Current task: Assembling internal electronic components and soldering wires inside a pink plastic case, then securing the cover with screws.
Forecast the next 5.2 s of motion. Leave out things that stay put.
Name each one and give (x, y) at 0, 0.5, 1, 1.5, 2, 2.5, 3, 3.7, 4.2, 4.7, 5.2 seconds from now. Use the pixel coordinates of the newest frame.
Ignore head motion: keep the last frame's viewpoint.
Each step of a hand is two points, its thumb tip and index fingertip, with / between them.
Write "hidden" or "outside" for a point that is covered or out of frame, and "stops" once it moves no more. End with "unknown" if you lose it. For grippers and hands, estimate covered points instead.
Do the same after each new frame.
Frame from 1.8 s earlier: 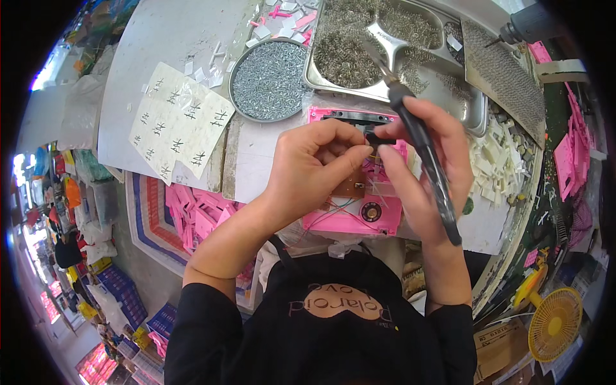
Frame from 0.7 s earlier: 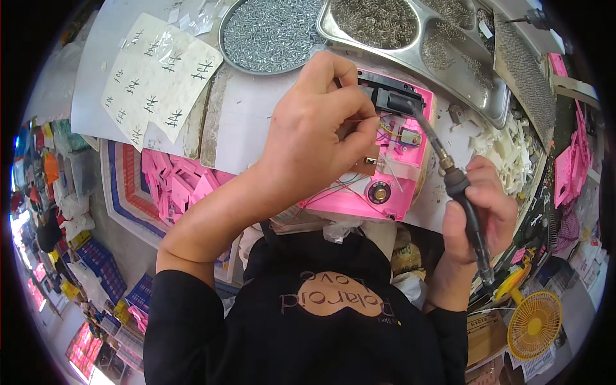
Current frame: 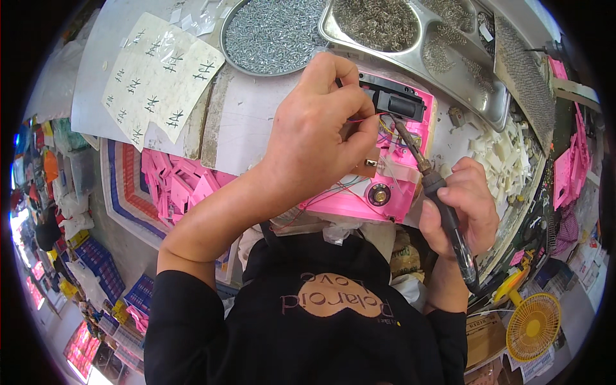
right hand: (420, 196)/(443, 189) (421, 202)/(443, 196) (427, 200)/(447, 193) (424, 195)/(444, 188) (426, 202)/(446, 195) (430, 199)/(450, 191) (427, 189)/(444, 182) (425, 186)/(444, 177) (429, 195)/(450, 188) (434, 200)/(455, 195) (433, 199)/(454, 193)

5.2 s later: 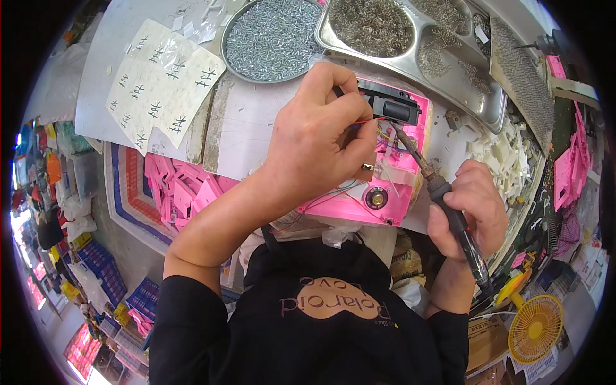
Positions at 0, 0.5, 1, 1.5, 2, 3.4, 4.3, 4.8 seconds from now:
soldering iron: (440, 191) (447, 197) (437, 192) (437, 191) (435, 188) (435, 186) (448, 201) (483, 205)
left hand: (367, 125)/(363, 118) (366, 125)/(365, 119) (365, 126)/(364, 120) (366, 124)/(365, 121) (364, 125)/(363, 122) (366, 125)/(364, 122) (365, 123)/(363, 118) (374, 179)/(389, 170)
right hand: (429, 202)/(449, 195) (433, 210)/(456, 205) (426, 203)/(448, 196) (425, 202)/(447, 196) (423, 198)/(444, 192) (423, 197)/(446, 190) (435, 212)/(460, 208) (468, 220)/(495, 211)

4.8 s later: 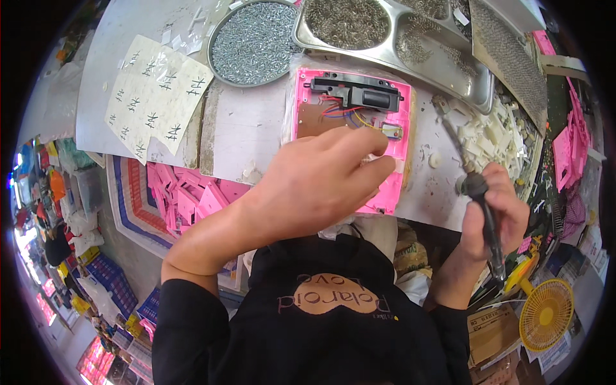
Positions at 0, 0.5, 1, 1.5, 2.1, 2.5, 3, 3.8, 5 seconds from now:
soldering iron: (475, 187) (429, 141) (425, 144) (456, 220) (436, 204) (435, 202) (447, 205) (435, 201) (441, 201)
left hand: (363, 169)/(376, 158) (373, 154)/(374, 148) (374, 155)/(371, 148) (361, 174)/(364, 167) (359, 173)/(364, 166) (357, 174)/(363, 166) (357, 175)/(361, 169) (358, 179)/(361, 172) (360, 173)/(358, 168)
right hand: (462, 203)/(489, 191) (395, 159)/(417, 122) (391, 154)/(411, 123) (459, 237)/(470, 211) (439, 218)/(437, 195) (439, 216)/(438, 195) (453, 221)/(453, 196) (440, 217)/(439, 194) (444, 212)/(446, 192)

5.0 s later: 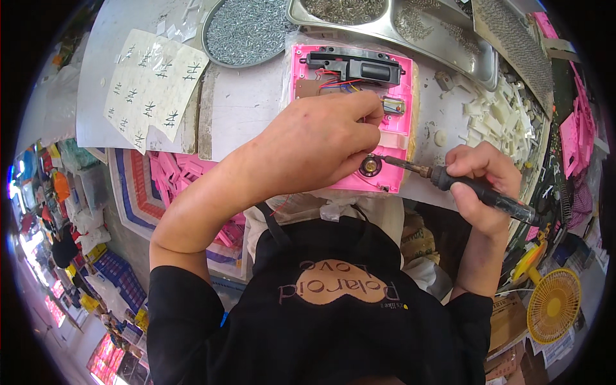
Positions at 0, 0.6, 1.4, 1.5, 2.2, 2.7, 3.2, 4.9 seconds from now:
soldering iron: (449, 179) (455, 178) (544, 241) (546, 243) hidden hidden hidden (569, 206)
left hand: (362, 150)/(359, 145) (363, 153)/(361, 146) (328, 158)/(349, 146) (321, 158)/(341, 147) (329, 153)/(348, 143) (352, 136)/(370, 122) (365, 127)/(383, 106) (364, 135)/(398, 113)
right hand: (452, 191)/(453, 169) (457, 185)/(457, 164) (550, 250)/(548, 242) (554, 254)/(553, 247) (512, 198)/(518, 183) (402, 112)/(418, 114) (403, 107)/(414, 106) (413, 110)/(411, 111)

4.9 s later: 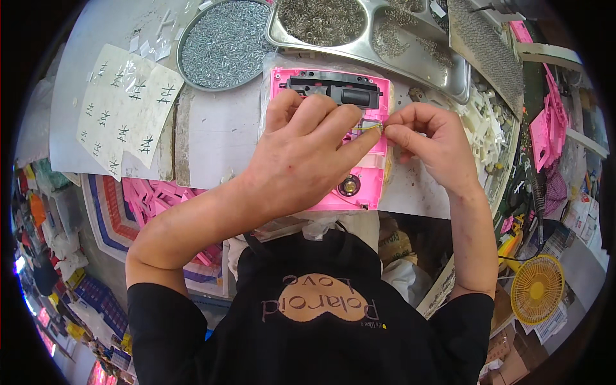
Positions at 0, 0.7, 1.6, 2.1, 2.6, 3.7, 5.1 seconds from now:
pink plastic cover: hidden hidden hidden hidden (541, 134) (350, 141) (330, 140)
left hand: (340, 155)/(373, 133) (340, 151)/(360, 134) (338, 137)/(355, 124) (346, 124)/(358, 113) (364, 124)/(375, 116) (327, 148)/(301, 74) (224, 45)/(214, 45)
right hand: (387, 129)/(385, 128) (385, 143)/(391, 124) (379, 134)/(383, 125) (367, 133)/(372, 123) (533, 136)/(534, 133) (389, 172)/(410, 134) (385, 157)/(377, 129)

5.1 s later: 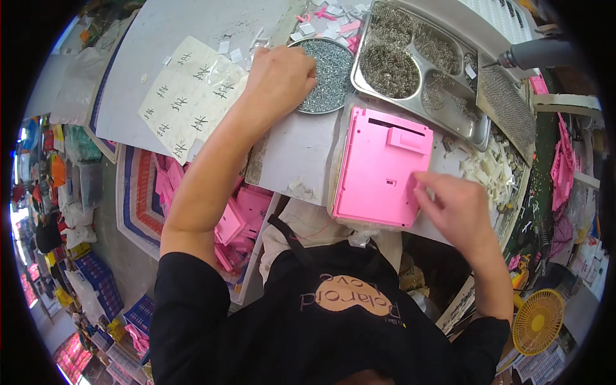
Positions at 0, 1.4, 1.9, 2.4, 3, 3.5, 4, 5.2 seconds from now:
electric screwdriver: (544, 53) (544, 53) (544, 53) (544, 53) (544, 53) (544, 53) hidden (529, 147)
left hand: (310, 74)/(301, 71) (365, 131)/(347, 127) (346, 104)/(317, 98) (324, 84)/(315, 82) (356, 145)/(336, 143) (341, 180)/(328, 174) (380, 207)/(388, 198) (414, 194)/(420, 183)
right hand: (424, 186)/(421, 164) (439, 125)/(442, 125) (430, 131)/(436, 126) (418, 181)/(427, 174) (421, 188)/(427, 177) (410, 211)/(413, 195) unknown

